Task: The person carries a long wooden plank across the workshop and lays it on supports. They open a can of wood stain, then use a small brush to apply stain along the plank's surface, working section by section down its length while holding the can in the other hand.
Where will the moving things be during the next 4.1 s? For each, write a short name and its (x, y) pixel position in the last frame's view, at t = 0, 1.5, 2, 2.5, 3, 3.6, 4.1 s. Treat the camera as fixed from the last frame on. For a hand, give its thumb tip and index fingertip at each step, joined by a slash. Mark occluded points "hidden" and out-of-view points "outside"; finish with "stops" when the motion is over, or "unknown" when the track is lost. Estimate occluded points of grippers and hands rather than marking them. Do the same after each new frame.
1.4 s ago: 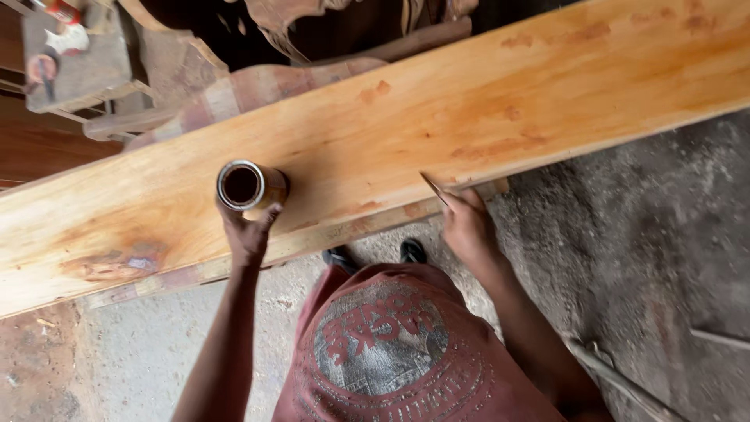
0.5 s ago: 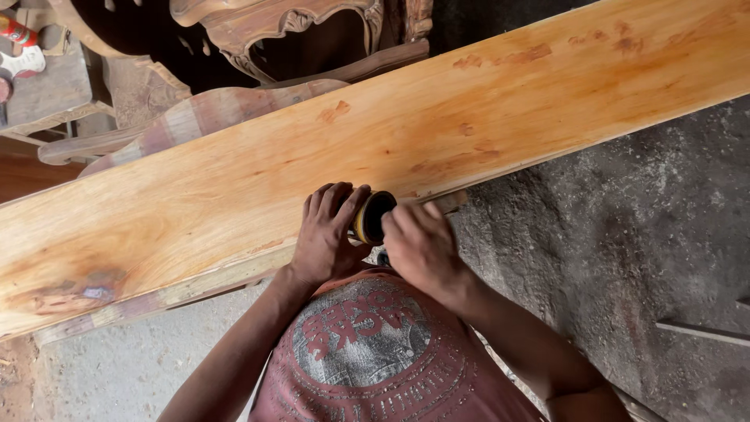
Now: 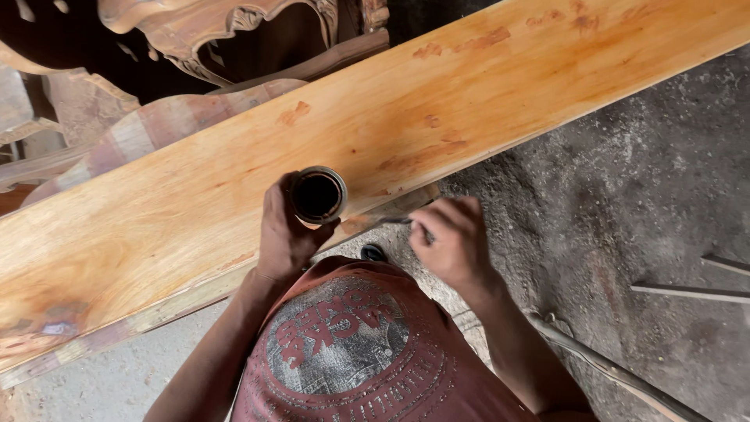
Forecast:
open metal can of brown stain: (318, 196) (307, 184) (307, 183) (313, 188) (349, 203) (391, 175) (476, 139)
small narrow applicator knife: (391, 220) (525, 128) (376, 199) (396, 192) (410, 189) (429, 185) (506, 167)
left hand: (336, 221)/(297, 172) (327, 204)/(284, 159) (329, 203)/(285, 157) (333, 212)/(294, 158) (353, 232)/(340, 176) (398, 204)/(375, 145) (480, 165)/(464, 105)
right hand: (415, 223)/(417, 219) (525, 153)/(519, 136) (403, 207)/(398, 195) (414, 226)/(407, 203) (376, 223)/(374, 206) (459, 194)/(459, 186) (537, 167)/(535, 159)

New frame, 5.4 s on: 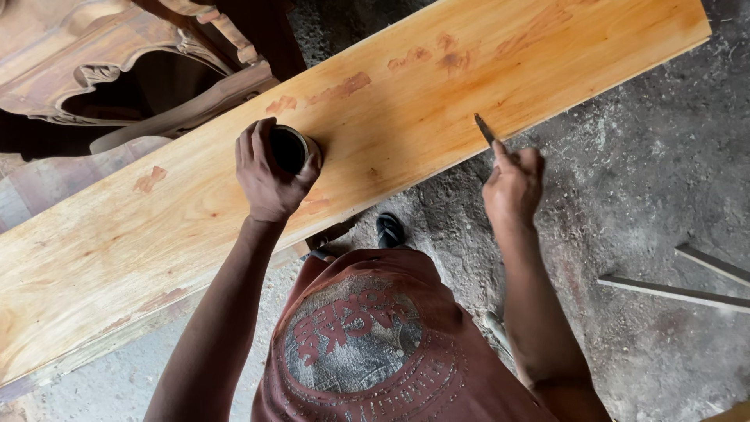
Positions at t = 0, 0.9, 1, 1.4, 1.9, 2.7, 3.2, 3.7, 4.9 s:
open metal can of brown stain: (289, 151) (290, 150) (290, 151) (290, 152) (288, 152) (285, 152) (286, 154) (288, 148) (142, 360)
small narrow applicator knife: (486, 131) (501, 129) (470, 144) (533, 116) (583, 103) (547, 114) (577, 101) (494, 162) hidden
left hand: (315, 150)/(270, 118) (313, 149)/(270, 117) (314, 149)/(270, 116) (314, 150)/(269, 117) (314, 151)/(269, 119) (311, 152)/(266, 120) (309, 151)/(265, 121) (310, 153)/(263, 114) (178, 346)/(98, 368)
right hand: (497, 166)/(498, 158) (506, 166)/(503, 156) (501, 165)/(498, 151) (525, 154)/(518, 141) (587, 128)/(586, 119) (572, 139)/(566, 128) (576, 133)/(567, 120) (507, 182)/(507, 172) (139, 51)/outside

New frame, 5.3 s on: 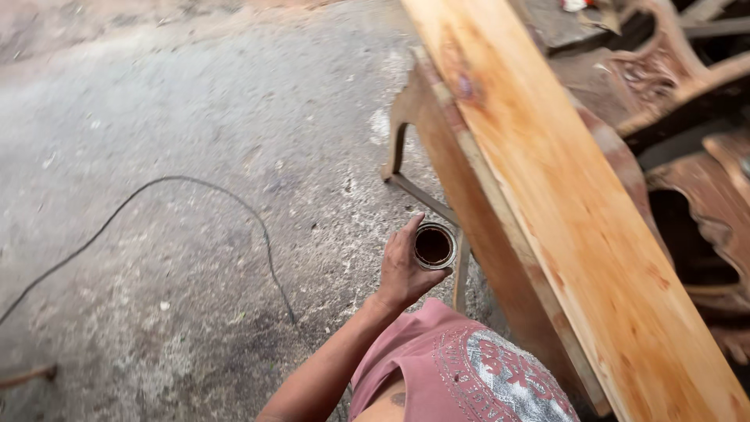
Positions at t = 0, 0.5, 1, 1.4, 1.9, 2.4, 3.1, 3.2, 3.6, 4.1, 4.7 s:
open metal can of brown stain: (434, 246) (358, 226) (405, 122) (426, 95) (472, 42) outside (421, 0) outside (423, 1) stops
small narrow applicator knife: hidden hidden (685, 344) (535, 190) (527, 154) outside (425, 137) (427, 118) (440, 87) (438, 81) (435, 88)
left hand: (446, 271)/(418, 214) (378, 248)/(341, 196) (415, 150)/(396, 92) (422, 116)/(435, 59) (455, 58)/(498, 16) (435, 17)/outside (410, 17)/outside (413, 16)/outside (408, 16)/outside stops

